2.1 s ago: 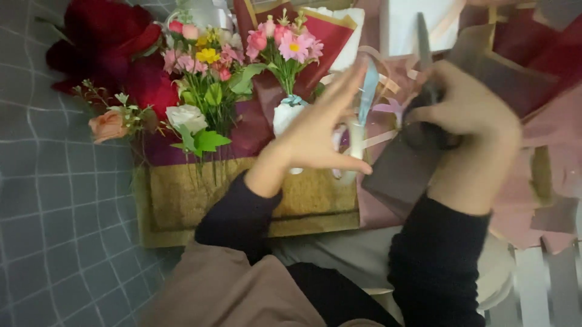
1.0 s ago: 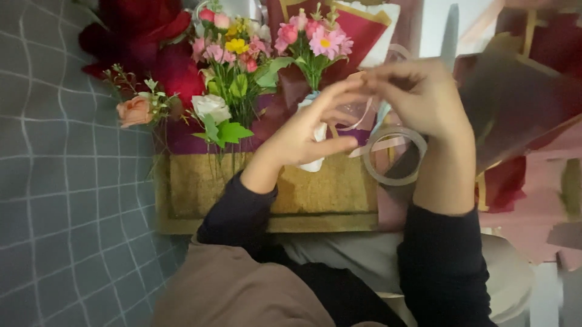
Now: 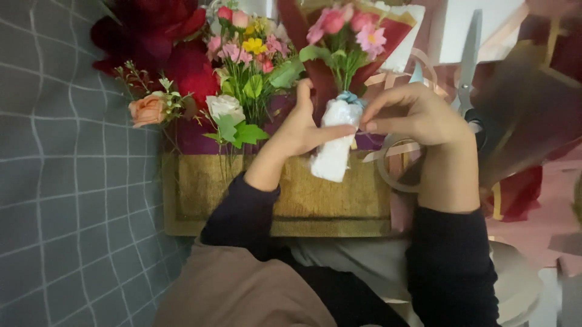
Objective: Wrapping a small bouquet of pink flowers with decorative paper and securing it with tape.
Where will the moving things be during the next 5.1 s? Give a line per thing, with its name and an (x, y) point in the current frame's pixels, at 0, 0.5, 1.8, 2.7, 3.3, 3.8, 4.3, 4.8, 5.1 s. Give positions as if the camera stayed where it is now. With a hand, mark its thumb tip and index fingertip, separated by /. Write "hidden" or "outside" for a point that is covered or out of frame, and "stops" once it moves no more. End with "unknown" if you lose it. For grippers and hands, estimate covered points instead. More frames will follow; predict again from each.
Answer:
pink flower bouquet with white base and red paper: (344, 89) (371, 76) (378, 48) (373, 52) (363, 56) (308, 58) (299, 60) (307, 64) (310, 63)
left hand: (353, 131)/(321, 88) (372, 140)/(329, 60) (348, 85)/(330, 47) (388, 154)/(332, 55) (372, 157)/(347, 71) (340, 152)/(341, 73) (337, 154)/(326, 85) (337, 154)/(331, 94) (345, 157)/(338, 98)
right hand: (361, 131)/(358, 122) (394, 136)/(396, 126) (379, 100)/(387, 93) (361, 95)/(363, 93) (348, 114)/(352, 115) (434, 75)/(440, 54) (360, 101)/(366, 66) (351, 108)/(352, 71) (345, 103)/(343, 70)

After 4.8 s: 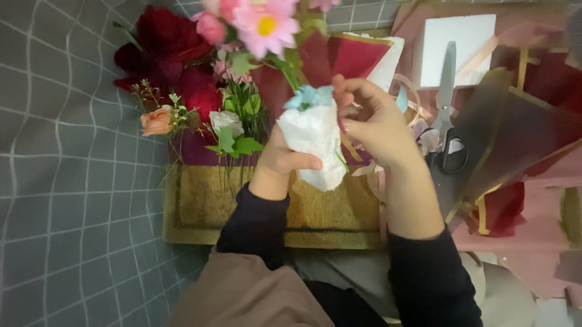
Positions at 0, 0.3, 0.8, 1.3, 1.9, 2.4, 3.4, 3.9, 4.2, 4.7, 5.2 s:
pink flower bouquet with white base and red paper: (297, 84) (299, 82) (293, 76) (297, 70) (282, 68) (306, 71) (331, 70) (352, 69) (344, 78) (334, 81) (346, 74)
left hand: (325, 166)/(319, 110) (331, 166)/(323, 112) (339, 161)/(322, 87) (347, 144)/(325, 72) (332, 119)/(305, 69) (351, 137)/(333, 81) outside (245, 63)/(260, 38) (325, 121)/(311, 82) (345, 141)/(320, 92) (342, 151)/(329, 102)
right hand: (335, 121)/(336, 89) (329, 117)/(327, 88) (342, 114)/(344, 89) (340, 109)/(343, 102) (334, 121)/(322, 99) (336, 159)/(341, 71) (341, 141)/(333, 105) (346, 138)/(348, 97) (334, 132)/(341, 87) (325, 131)/(326, 103) (328, 136)/(338, 80)

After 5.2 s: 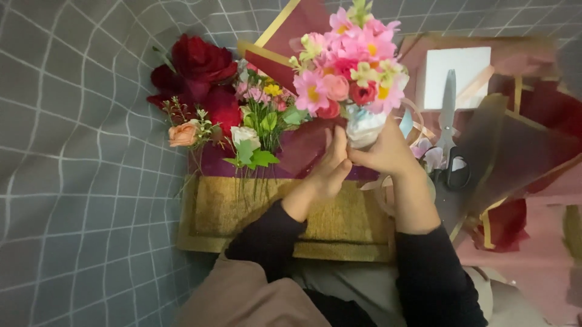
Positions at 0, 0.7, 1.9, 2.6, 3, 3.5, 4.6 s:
pink flower bouquet with white base and red paper: (356, 95) (358, 105) (343, 96) (378, 94) (370, 98) (365, 103) (327, 141)
left hand: (355, 162)/(341, 120) (307, 118)/(317, 80) (262, 42)/(258, 47) (278, 72)/(271, 19) (292, 53)/(277, 67) (217, 41)/(209, 28) (356, 160)/(345, 133)
right hand: (340, 150)/(350, 100) (344, 146)/(354, 126) (351, 146)/(359, 111) (356, 143)/(369, 115) (352, 146)/(360, 131) (350, 144)/(357, 134) (322, 150)/(326, 119)

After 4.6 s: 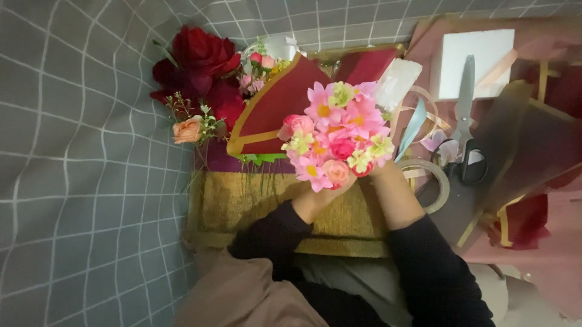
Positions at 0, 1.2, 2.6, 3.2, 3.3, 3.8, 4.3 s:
pink flower bouquet with white base and red paper: (336, 136) (333, 102) (336, 95) stops
roll of clear tape: (420, 187) (420, 187) (370, 141) (360, 145) (359, 144) (361, 150) (358, 151)
left hand: (368, 156)/(356, 127) (345, 150)/(326, 128) (335, 132)/(350, 134) (326, 132)/(339, 139) (330, 133)/(341, 140) (350, 145)/(351, 144) (362, 150)/(361, 145)
right hand: (331, 146)/(335, 113) (371, 151)/(379, 127) (408, 140)/(400, 129) (390, 143)/(378, 137) (389, 143)/(375, 137) (384, 150)/(365, 143) (369, 154)/(357, 150)

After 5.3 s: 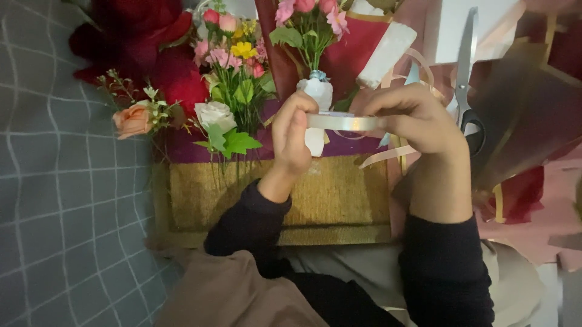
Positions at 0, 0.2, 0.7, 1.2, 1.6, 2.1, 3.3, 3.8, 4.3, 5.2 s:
roll of clear tape: (342, 122) (337, 120) (346, 119) (351, 118) (350, 121) (350, 112) stops
left hand: (295, 107)/(314, 121) (286, 99)/(308, 121) (313, 109)/(326, 129) (327, 114)/(339, 123) (300, 114)/(324, 120) (330, 122)/(336, 117) (326, 118)/(337, 96) (311, 108)/(327, 98) (315, 112)/(329, 105) (314, 107)/(327, 103)
right hand: (377, 123)/(357, 123) (379, 123)/(357, 123) (375, 122)/(359, 123) (363, 131)/(348, 128) (378, 131)/(359, 133) (371, 123)/(354, 123) (373, 118)/(358, 116) (393, 111)/(362, 110) (376, 125)/(365, 125) (379, 129)/(365, 125)

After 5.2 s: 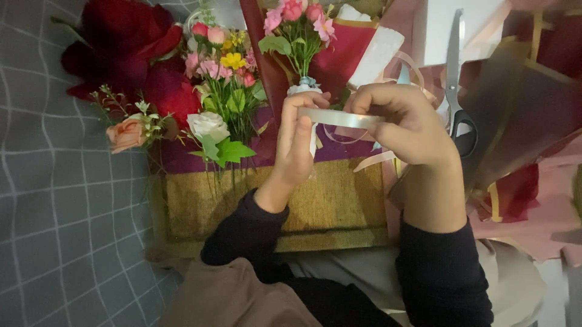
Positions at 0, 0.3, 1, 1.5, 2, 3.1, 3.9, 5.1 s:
black-handled scissors: (452, 94) (452, 94) (452, 94) (452, 94) (452, 94) (452, 94) (449, 83) (372, 163)
roll of clear tape: (340, 118) (339, 118) (325, 94) (328, 97) (368, 163) (366, 202) (355, 180) (282, 183)
left hand: (302, 115)/(316, 111) (301, 115)/(315, 110) (292, 118)/(295, 105) (312, 124)/(307, 115) (315, 174)/(330, 183) (382, 197)/(399, 147) (363, 167)/(356, 101) (287, 133)/(304, 75)
right hand: (367, 135)/(353, 131) (370, 135)/(353, 129) (375, 96)/(375, 88) (373, 91)/(373, 95) (494, 52)/(485, 59) (407, 124)/(406, 136) (433, 125)/(419, 94) (391, 206)/(389, 187)

